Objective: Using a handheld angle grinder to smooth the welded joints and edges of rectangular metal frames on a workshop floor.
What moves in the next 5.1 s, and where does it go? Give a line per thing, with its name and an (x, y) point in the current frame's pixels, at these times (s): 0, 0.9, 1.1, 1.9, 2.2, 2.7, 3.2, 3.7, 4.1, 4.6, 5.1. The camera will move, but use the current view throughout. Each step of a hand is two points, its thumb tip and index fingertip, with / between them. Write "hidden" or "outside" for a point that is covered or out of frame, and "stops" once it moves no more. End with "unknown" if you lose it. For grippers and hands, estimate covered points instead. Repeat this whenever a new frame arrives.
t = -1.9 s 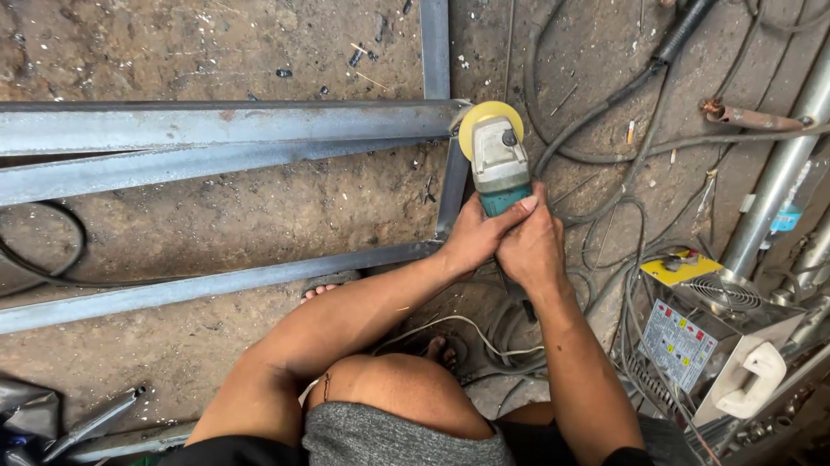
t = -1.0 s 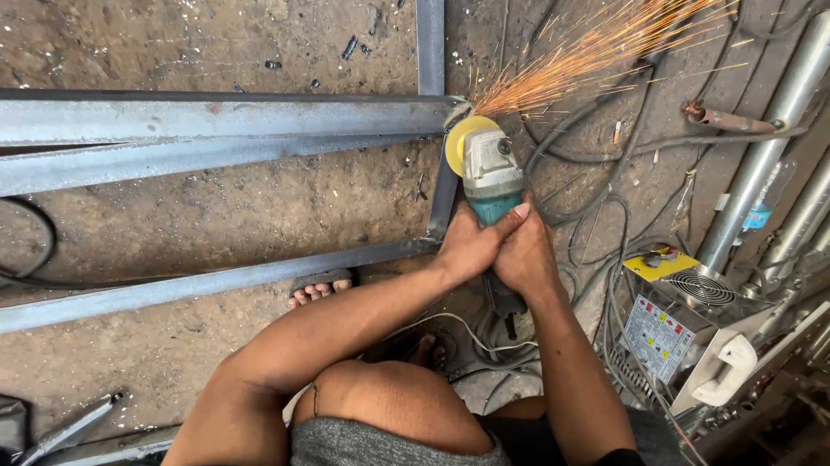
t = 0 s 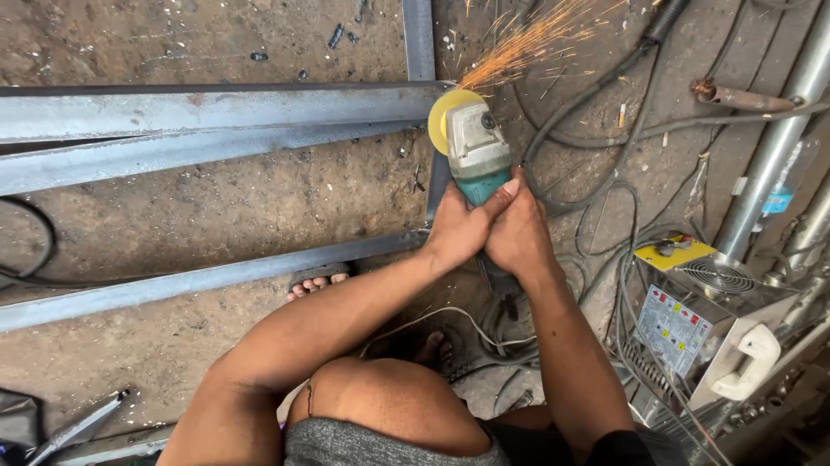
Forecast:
teal angle grinder with yellow disc: (481, 168) (489, 180) (488, 180) (484, 178) (489, 175) (486, 175) (490, 175) (489, 176) (491, 177) (498, 170) (493, 168)
left hand: (531, 181)/(487, 185) (546, 193)/(505, 192) (540, 191)/(497, 191) (534, 191)/(495, 184) (534, 195)/(498, 185) (531, 190)/(499, 179) (533, 189)/(498, 184) (536, 188)/(499, 185) (536, 190)/(497, 187) (536, 191)/(493, 183) (542, 185)/(503, 181)
right hand: (487, 203)/(507, 174) (486, 219)/(508, 191) (485, 215)/(510, 187) (499, 210)/(504, 188) (498, 204)/(508, 186) (490, 204)/(504, 184) (488, 209)/(510, 184) (483, 213)/(508, 186) (494, 209)/(512, 185) (509, 198)/(514, 180) (502, 194)/(513, 178)

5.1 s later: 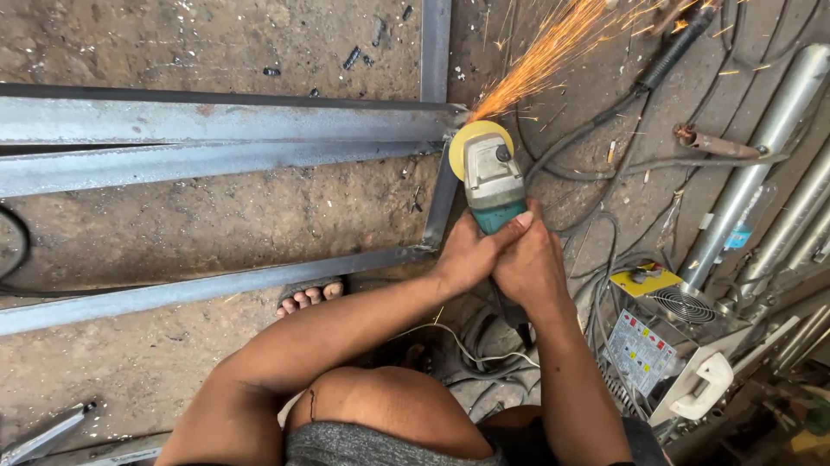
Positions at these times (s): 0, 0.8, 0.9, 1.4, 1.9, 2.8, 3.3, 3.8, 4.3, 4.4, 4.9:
left hand: (544, 219)/(503, 211) (541, 217)/(501, 210) (545, 217)/(505, 212) (557, 213)/(515, 212) (556, 214)/(514, 213) (545, 210)/(510, 200) (542, 216)/(509, 203) (547, 212)/(507, 206) (543, 210)/(505, 211) (546, 211)/(507, 213) (549, 203)/(507, 200)

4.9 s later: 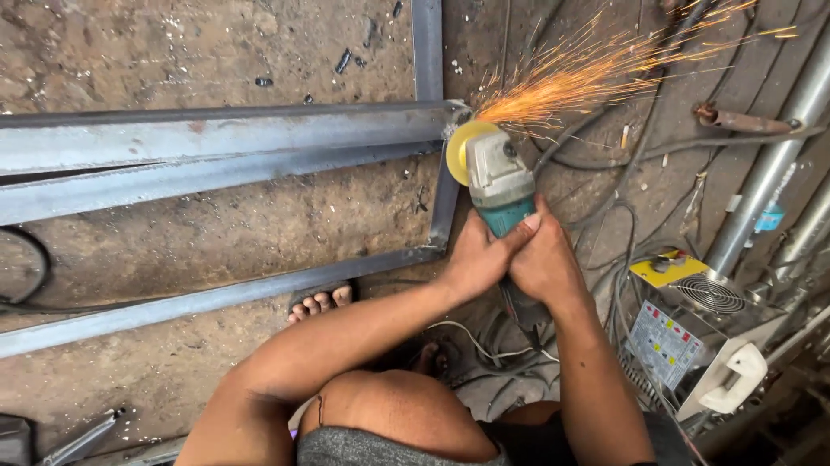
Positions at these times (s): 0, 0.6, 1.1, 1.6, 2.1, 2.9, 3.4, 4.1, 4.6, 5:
right hand: (512, 241)/(520, 205) (502, 233)/(515, 201) (504, 236)/(525, 199) (505, 224)/(515, 197) (506, 231)/(520, 202) (509, 237)/(520, 212) (505, 237)/(519, 208) stops

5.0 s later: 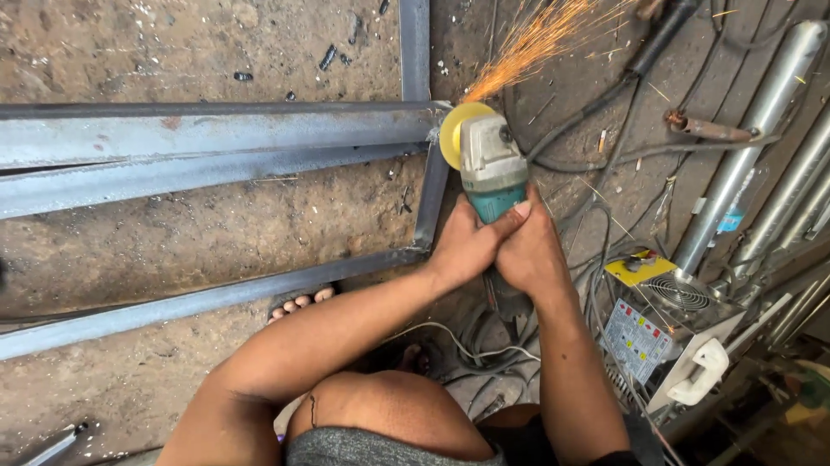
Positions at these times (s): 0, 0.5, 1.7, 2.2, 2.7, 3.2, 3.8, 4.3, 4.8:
teal angle grinder with yellow disc: (495, 181) (494, 183) (480, 188) (481, 185) (494, 158) (616, 283) (541, 262) (532, 275) (530, 276)
rectangular steel frame: (215, 132) (215, 132) (215, 132) (215, 132) (215, 132) (185, 123) (134, 285) (110, 283) (160, 391)
left hand: (539, 206)/(493, 202) (517, 213)/(514, 210) (526, 210)/(490, 196) (529, 213)/(502, 199) (348, 223)/(324, 169) (149, 118)/(113, 57) (145, 202)/(70, 170) (151, 193)/(82, 176) (142, 242)/(126, 247)
right hand: (491, 221)/(506, 192) (489, 226)/(503, 192) (485, 229)/(499, 199) (483, 230)/(499, 197) (470, 214)/(509, 175) (572, 335)/(598, 286) (521, 324)/(554, 259) (501, 350)/(543, 274) (498, 350)/(538, 279)

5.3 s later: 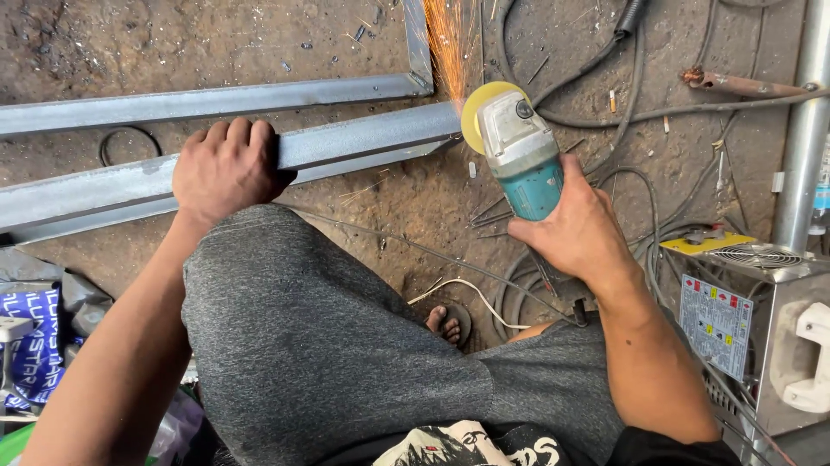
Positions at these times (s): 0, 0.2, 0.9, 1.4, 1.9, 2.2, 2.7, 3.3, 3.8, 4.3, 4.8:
teal angle grinder with yellow disc: (525, 163) (524, 159) (531, 156) (567, 153) (552, 201) (557, 182) (552, 183) (532, 172) (568, 187) (584, 200) (559, 215)
rectangular steel frame: (253, 155) (254, 157) (263, 164) (264, 175) (259, 177) (263, 176) (262, 162) (248, 143) (169, 158) (171, 79) (239, 77)
left hand: (259, 145)/(256, 148) (258, 144)/(258, 147) (260, 145)/(258, 156) (260, 152)/(260, 162) (242, 164)/(250, 174) (249, 167)/(258, 178) (299, 189)/(267, 162) (311, 175)/(277, 158) (184, 181)/(173, 170) (168, 103)/(166, 87) (168, 87)/(165, 67)
right hand: (503, 225)/(546, 171) (503, 221)/(546, 167) (511, 216)/(554, 159) (537, 216)/(571, 167) (538, 264)/(557, 209) (537, 243)/(559, 193) (542, 242)/(557, 200) (502, 222)/(528, 181) (559, 220)/(557, 191) (563, 233)/(574, 201) (528, 255)/(564, 207)

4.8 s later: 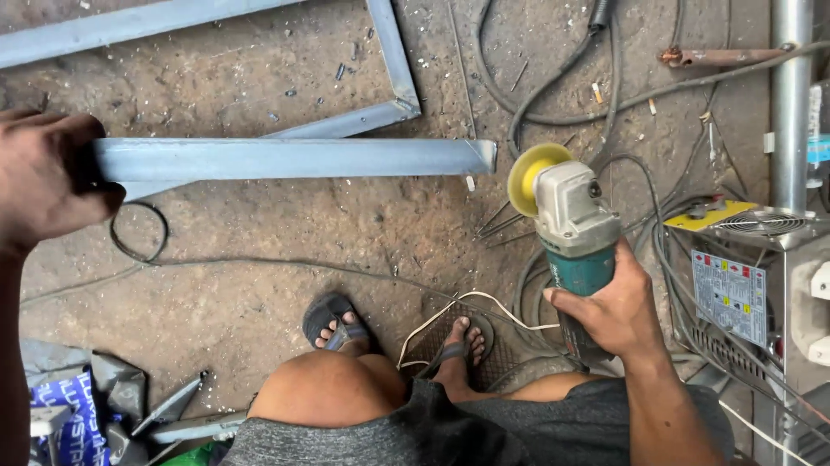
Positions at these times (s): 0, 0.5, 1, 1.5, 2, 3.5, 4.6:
teal angle grinder with yellow disc: (578, 247) (570, 224) (552, 239) (542, 236) (543, 230) (537, 224) (535, 221)
rectangular steel frame: (195, 160) (227, 158) (218, 182) (222, 195) (229, 192) (225, 199) (220, 200)
left hand: (115, 183)/(105, 161) (268, 185)/(185, 157) (260, 190)/(185, 179) (263, 205)/(187, 192) (266, 206)/(186, 196) (264, 195)/(189, 201) (265, 200)/(186, 203)
right hand: (552, 296)/(581, 237) (553, 277)/(575, 225) (559, 297)/(565, 233) (549, 295)/(547, 230) (547, 286)/(543, 216) (539, 281)/(539, 213) (538, 281)/(543, 216)

